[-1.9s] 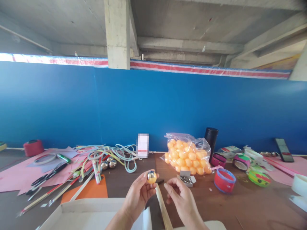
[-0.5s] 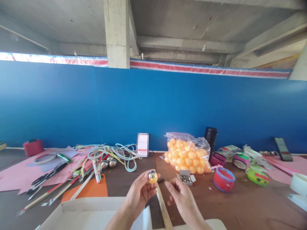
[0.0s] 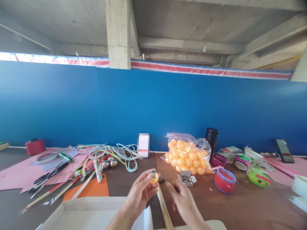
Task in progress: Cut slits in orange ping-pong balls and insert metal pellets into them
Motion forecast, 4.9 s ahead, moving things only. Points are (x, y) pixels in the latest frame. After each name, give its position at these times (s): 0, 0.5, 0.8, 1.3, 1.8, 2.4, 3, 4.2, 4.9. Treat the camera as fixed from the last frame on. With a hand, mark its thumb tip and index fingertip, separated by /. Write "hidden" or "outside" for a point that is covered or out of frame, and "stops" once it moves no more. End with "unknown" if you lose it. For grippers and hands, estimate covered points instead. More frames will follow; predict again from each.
orange ping-pong ball with silver studs: (154, 177) (154, 179) (155, 180) (156, 180) (158, 183) stops
left hand: (151, 176)/(154, 171) (151, 177)/(155, 173) (152, 177)/(156, 173) (153, 178)/(157, 171) (155, 181)/(160, 176) (156, 183)/(162, 178) stops
right hand: (167, 182)/(171, 192) (167, 183)/(168, 189) (167, 183)/(168, 188) (170, 182)/(168, 186) (167, 186)/(166, 188) (167, 185)/(166, 190) (166, 186)/(167, 191) stops

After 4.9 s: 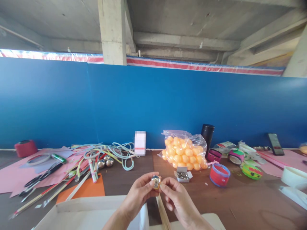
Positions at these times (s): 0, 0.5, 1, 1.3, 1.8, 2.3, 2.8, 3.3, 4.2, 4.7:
orange ping-pong ball with silver studs: (155, 182) (156, 183) (157, 183) (157, 182) (158, 183) (155, 179) (148, 173) (141, 170) stops
small wooden-handled hammer: (162, 207) (162, 207) (162, 207) (162, 207) (162, 207) (162, 207) (160, 200) (160, 182) (159, 186) (160, 184)
left hand: (154, 181)/(159, 174) (154, 181)/(159, 175) (155, 182)/(161, 175) (155, 182)/(161, 175) (156, 182)/(161, 176) (151, 178)/(156, 171) (145, 172)/(147, 167) (140, 170)/(139, 166) stops
right hand: (163, 183)/(163, 188) (163, 182)/(165, 190) (164, 183)/(166, 190) (164, 183)/(165, 188) (163, 182)/(164, 182) (164, 181)/(163, 185) (165, 210)/(163, 206) (159, 192)/(157, 183) (159, 195)/(155, 182) (159, 193)/(156, 179)

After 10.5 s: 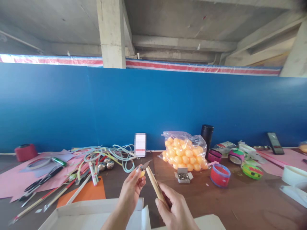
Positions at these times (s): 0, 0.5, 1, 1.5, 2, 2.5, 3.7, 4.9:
orange ping-pong ball with silver studs: (141, 171) (141, 171) (140, 171) (140, 171) (140, 172) (140, 171) (146, 177) (145, 176)
small wooden-handled hammer: (157, 188) (158, 187) (158, 188) (157, 188) (157, 189) (156, 190) (163, 195) (163, 195)
left hand: (140, 171)/(141, 168) (141, 171)/(141, 167) (138, 170)/(140, 169) (139, 171)/(140, 170) (138, 171)/(140, 170) (138, 171)/(139, 170) (147, 176)/(145, 170) (147, 176)/(145, 170)
right hand: (158, 199)/(155, 181) (159, 197)/(155, 180) (159, 197)/(155, 180) (159, 198)/(155, 181) (159, 198)/(155, 181) (158, 200)/(154, 184) (153, 154)/(144, 142) (187, 171)/(185, 171)

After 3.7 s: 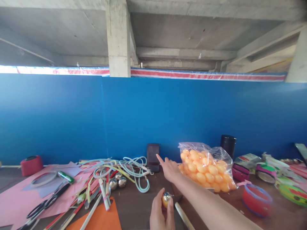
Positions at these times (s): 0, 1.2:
right hand: (168, 168)/(158, 155) (217, 194)/(213, 193)

